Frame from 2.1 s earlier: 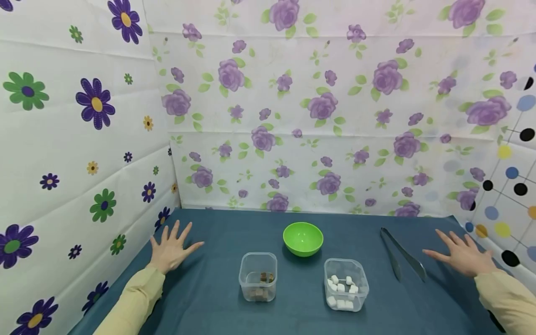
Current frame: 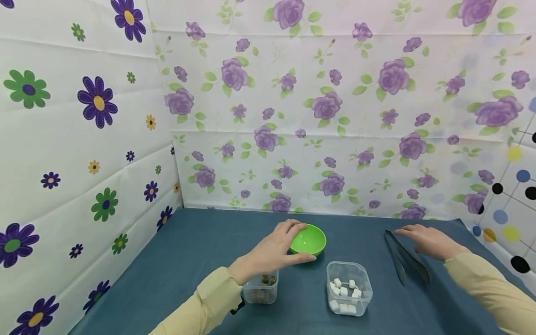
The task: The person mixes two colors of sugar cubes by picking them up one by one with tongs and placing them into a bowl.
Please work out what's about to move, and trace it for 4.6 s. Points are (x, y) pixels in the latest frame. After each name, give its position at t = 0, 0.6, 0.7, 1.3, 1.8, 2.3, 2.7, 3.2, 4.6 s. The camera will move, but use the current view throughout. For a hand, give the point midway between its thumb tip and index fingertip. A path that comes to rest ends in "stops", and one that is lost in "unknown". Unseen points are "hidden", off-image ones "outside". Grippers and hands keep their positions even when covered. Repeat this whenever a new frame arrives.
metal tongs: (404, 255) (404, 255) (404, 255) (404, 258) (405, 258) (406, 258) (406, 252) (400, 243) (395, 231)
left hand: (307, 239) (330, 264) (333, 267) (334, 274) stops
right hand: (398, 241) (394, 239) (394, 240) (388, 246) (394, 249) (400, 251) (402, 250) (398, 242) (388, 239)

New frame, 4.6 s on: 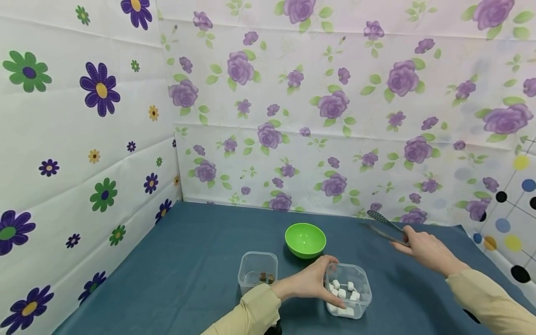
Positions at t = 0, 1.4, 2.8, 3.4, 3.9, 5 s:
metal tongs: (397, 234) (380, 255) (363, 270) (361, 273) (365, 271) (379, 260)
white sugar cube: (350, 286) (350, 286) hidden hidden hidden (345, 271)
right hand: (390, 243) (384, 261) (365, 275) (365, 275) (368, 275) (387, 264)

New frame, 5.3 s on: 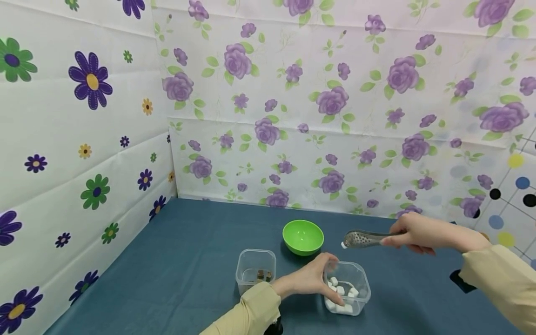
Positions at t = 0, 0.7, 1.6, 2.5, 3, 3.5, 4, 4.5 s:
metal tongs: (379, 239) (343, 230) (334, 235) (364, 232) (375, 257) (364, 269) (355, 275) (354, 275)
white sugar cube: (343, 245) (316, 234) (299, 243) stops
right hand: (385, 245) (345, 234) (333, 238) (358, 231) (380, 260) (361, 274) (357, 281) (357, 281)

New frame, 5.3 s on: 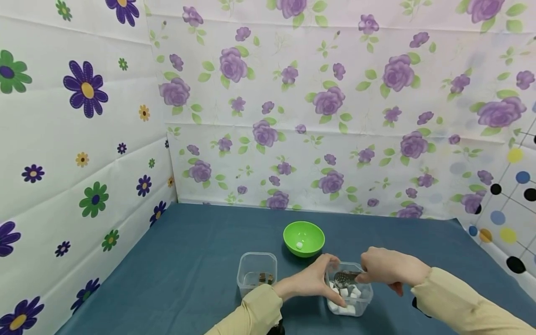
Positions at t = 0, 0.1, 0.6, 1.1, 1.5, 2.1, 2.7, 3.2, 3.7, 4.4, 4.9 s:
metal tongs: (357, 276) (357, 277) (363, 272) (376, 267) (380, 244) (353, 231) (340, 235) (341, 234) (355, 233) (366, 264) (362, 267)
white sugar cube: hidden hidden hidden (343, 274) (344, 247) (323, 234) (313, 239) (298, 243) stops
right hand: (360, 281) (359, 281) (364, 277) (376, 272) (385, 250) (352, 236) (340, 239) (341, 239) (357, 239) (365, 266) (361, 274)

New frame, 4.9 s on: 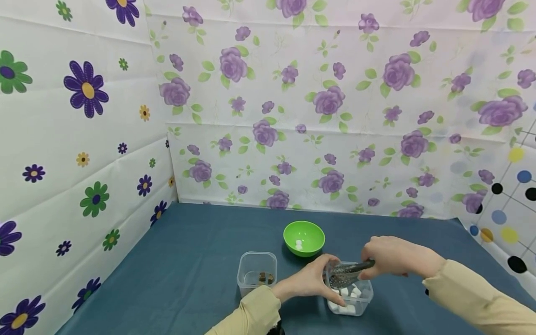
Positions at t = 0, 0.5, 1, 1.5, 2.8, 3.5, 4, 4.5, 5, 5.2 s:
metal tongs: (362, 267) (360, 269) (360, 269) (363, 270) (362, 273) (368, 269) (378, 264) (382, 249) (365, 235) (357, 232)
white sugar cube: hidden hidden hidden hidden hidden hidden (345, 274) (348, 257) (334, 241) (328, 237)
right hand: (361, 274) (357, 274) (359, 275) (362, 276) (362, 278) (369, 276) (383, 268) (389, 252) (368, 241) (358, 237)

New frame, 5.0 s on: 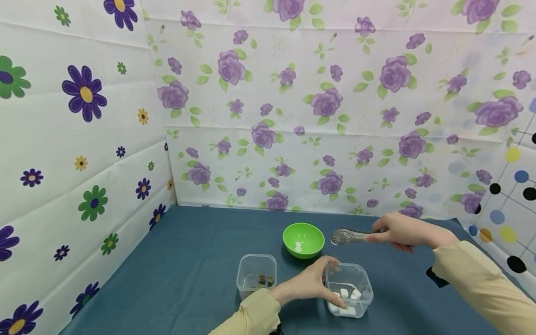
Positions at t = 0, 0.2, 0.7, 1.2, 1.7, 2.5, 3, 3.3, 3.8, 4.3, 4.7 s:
metal tongs: (364, 236) (356, 233) (341, 233) (335, 236) (341, 232) (379, 249) (380, 267) (376, 274) (371, 272) stops
white sugar cube: (333, 243) (327, 239) (314, 239) (309, 243) (305, 244) stops
right hand: (367, 242) (357, 239) (339, 237) (332, 240) (339, 235) (375, 250) (376, 269) (373, 277) (368, 277) stops

